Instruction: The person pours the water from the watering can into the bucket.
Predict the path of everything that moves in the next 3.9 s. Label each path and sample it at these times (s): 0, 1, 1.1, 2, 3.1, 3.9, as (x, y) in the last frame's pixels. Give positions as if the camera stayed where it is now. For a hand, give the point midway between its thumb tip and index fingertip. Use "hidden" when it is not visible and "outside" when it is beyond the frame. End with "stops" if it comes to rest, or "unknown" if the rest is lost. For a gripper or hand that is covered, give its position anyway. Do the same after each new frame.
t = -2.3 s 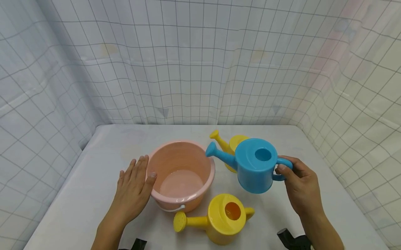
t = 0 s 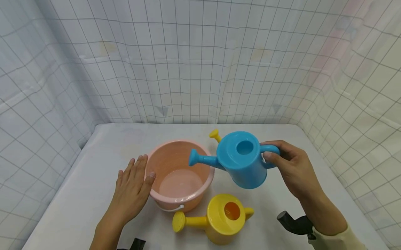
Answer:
blue watering can: (242, 160) (238, 158) (238, 158) (236, 155) (235, 152) (234, 151)
right hand: (256, 149) (251, 145) (250, 145) (246, 141) (244, 137) (240, 136)

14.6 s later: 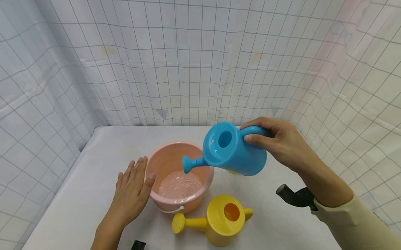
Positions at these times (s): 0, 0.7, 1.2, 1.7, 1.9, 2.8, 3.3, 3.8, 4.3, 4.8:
blue watering can: (234, 149) (231, 149) (230, 148) (229, 147) stops

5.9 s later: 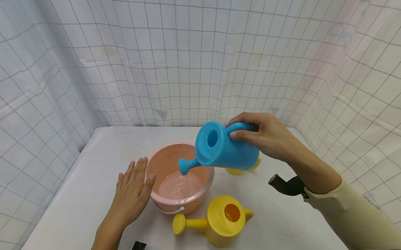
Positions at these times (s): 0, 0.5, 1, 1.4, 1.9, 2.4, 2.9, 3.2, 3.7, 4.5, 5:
blue watering can: (226, 147) (223, 147) (222, 147) (221, 147) (218, 147) (217, 148) (215, 148) (215, 148) (214, 149) (218, 150) (219, 150)
right hand: (222, 132) (218, 131) (214, 131) (212, 132) (209, 132) (204, 133) (199, 132) (195, 133) (194, 133) (202, 132) (206, 131)

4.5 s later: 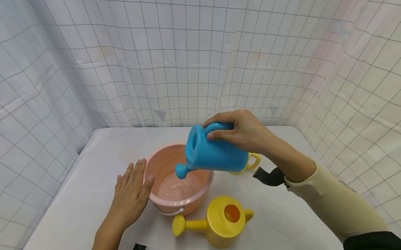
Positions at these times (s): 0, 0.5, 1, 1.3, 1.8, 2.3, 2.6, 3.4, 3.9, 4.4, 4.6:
blue watering can: (216, 151) (217, 150) (218, 149) (217, 148) (218, 148) (218, 146) (220, 146) (226, 148) (230, 148) (233, 150) (235, 151)
right hand: (200, 133) (203, 131) (208, 129) (208, 129) (210, 130) (214, 131) (218, 131) (233, 133) (240, 135) (245, 136) (248, 137)

